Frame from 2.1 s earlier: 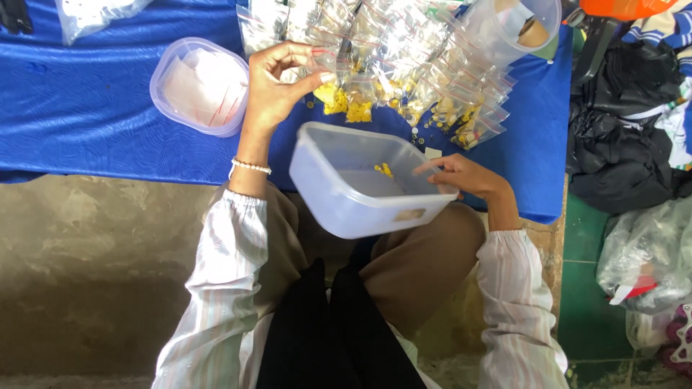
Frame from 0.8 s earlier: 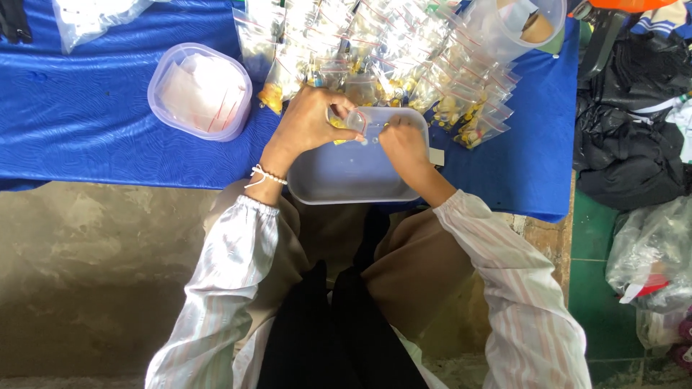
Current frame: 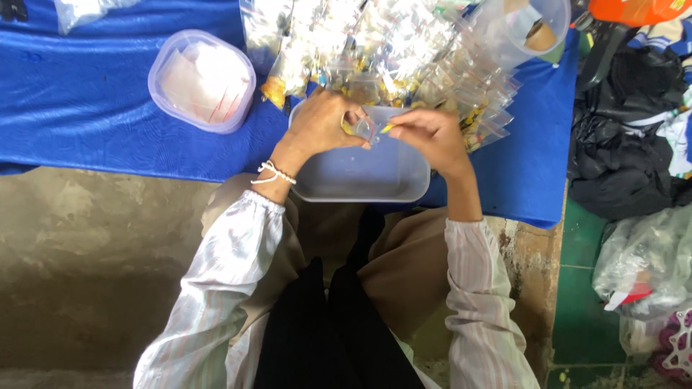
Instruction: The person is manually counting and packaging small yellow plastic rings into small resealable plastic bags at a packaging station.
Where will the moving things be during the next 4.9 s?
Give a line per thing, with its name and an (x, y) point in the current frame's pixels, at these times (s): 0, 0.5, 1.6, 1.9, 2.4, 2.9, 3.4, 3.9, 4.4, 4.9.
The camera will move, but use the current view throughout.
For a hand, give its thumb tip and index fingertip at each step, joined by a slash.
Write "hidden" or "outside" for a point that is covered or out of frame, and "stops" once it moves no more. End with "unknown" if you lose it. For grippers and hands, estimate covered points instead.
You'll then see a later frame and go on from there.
small yellow plastic ring: hidden hidden hidden hidden hidden hidden (394, 157) (394, 157) (385, 147) (373, 133)
right hand: (390, 129)/(391, 117) (410, 139)/(407, 142) (401, 143)/(399, 143) (399, 148)/(397, 142) (399, 141)/(403, 133) (406, 136)/(403, 130) (404, 133)/(399, 136) (409, 135)/(414, 138) (394, 159)/(396, 157) (381, 137)/(383, 124)

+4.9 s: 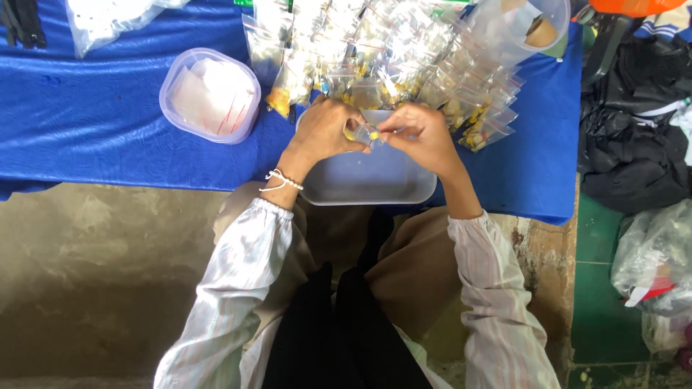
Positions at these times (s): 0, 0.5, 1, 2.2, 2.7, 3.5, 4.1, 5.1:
right hand: (382, 139)/(383, 125) (399, 137)/(392, 132) (393, 139)/(388, 134) (404, 137)/(403, 139) (405, 138)/(400, 138) (384, 127)/(390, 123) (410, 139)/(407, 140) (425, 136)/(423, 137)

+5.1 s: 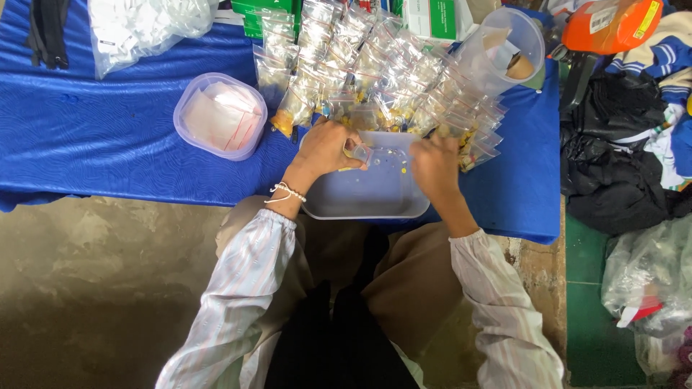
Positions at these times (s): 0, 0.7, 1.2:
small clear zip bag of yellow rings: (358, 155) (359, 156) (372, 163)
left hand: (359, 166)/(360, 147) (358, 168)/(360, 149) (377, 178)/(373, 160)
right hand: (418, 157)/(417, 157) (410, 166)/(405, 162) (394, 150)/(407, 148)

